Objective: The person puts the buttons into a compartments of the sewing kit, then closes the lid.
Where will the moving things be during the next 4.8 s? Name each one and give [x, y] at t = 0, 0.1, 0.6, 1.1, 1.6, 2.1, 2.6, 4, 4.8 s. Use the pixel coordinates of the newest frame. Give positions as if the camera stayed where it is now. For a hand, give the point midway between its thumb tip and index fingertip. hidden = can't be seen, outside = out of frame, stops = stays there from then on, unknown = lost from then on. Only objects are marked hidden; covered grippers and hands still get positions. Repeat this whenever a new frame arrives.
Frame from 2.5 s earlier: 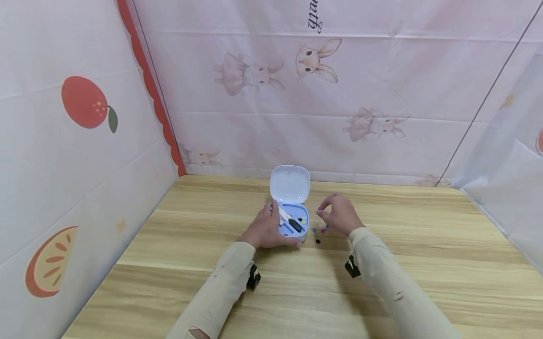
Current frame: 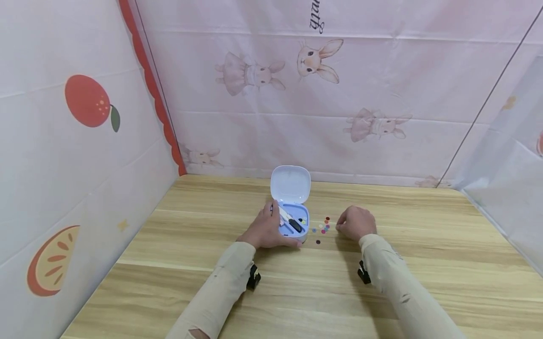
pale yellow button: hidden hidden hidden hidden hidden hidden [314, 211] [302, 216] [301, 218]
right hand: [333, 228] [333, 228] [334, 227] [335, 228] [336, 227] [323, 221] [311, 213] [298, 214] [297, 216]

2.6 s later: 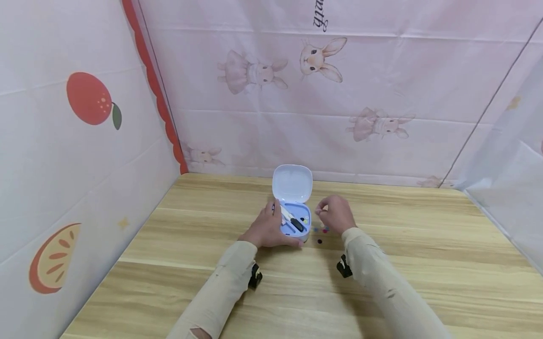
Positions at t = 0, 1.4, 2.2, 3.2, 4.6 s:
pale yellow button: [316, 211] [304, 216] stops
right hand: [313, 213] [300, 213] [299, 215] [299, 216] [323, 215]

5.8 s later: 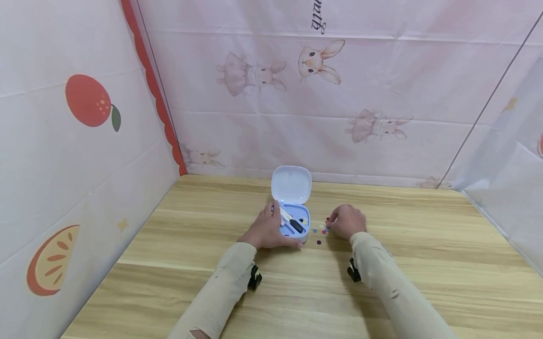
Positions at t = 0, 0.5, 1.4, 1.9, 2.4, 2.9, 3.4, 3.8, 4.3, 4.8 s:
right hand: [324, 225] [325, 226] [329, 227] [331, 227] [334, 229] [335, 229] [329, 223] [313, 215] [299, 215] [297, 218]

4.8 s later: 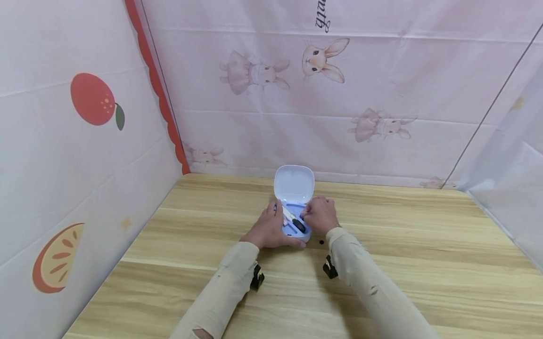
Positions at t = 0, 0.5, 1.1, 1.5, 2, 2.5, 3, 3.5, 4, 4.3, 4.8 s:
right hand: [300, 217] [300, 217] [300, 217] [298, 218] [298, 217] [301, 212] [318, 214] [324, 223] [325, 229] stops

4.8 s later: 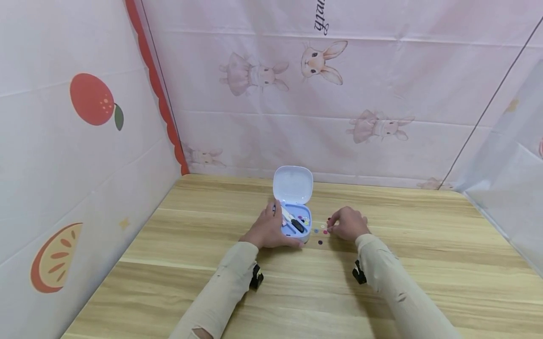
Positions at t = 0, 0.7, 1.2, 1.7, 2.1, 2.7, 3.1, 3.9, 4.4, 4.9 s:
right hand: [324, 229] [328, 230] [329, 230] [331, 231] [333, 231] [326, 224] [318, 216] [305, 213] [300, 214] [300, 214]

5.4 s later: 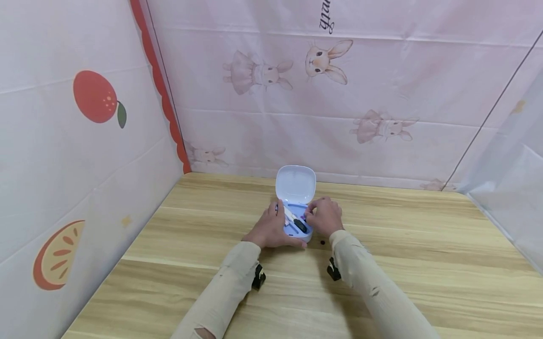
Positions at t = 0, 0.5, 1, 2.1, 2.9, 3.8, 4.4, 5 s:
right hand: [303, 215] [303, 214] [301, 215] [313, 208] [324, 224] stops

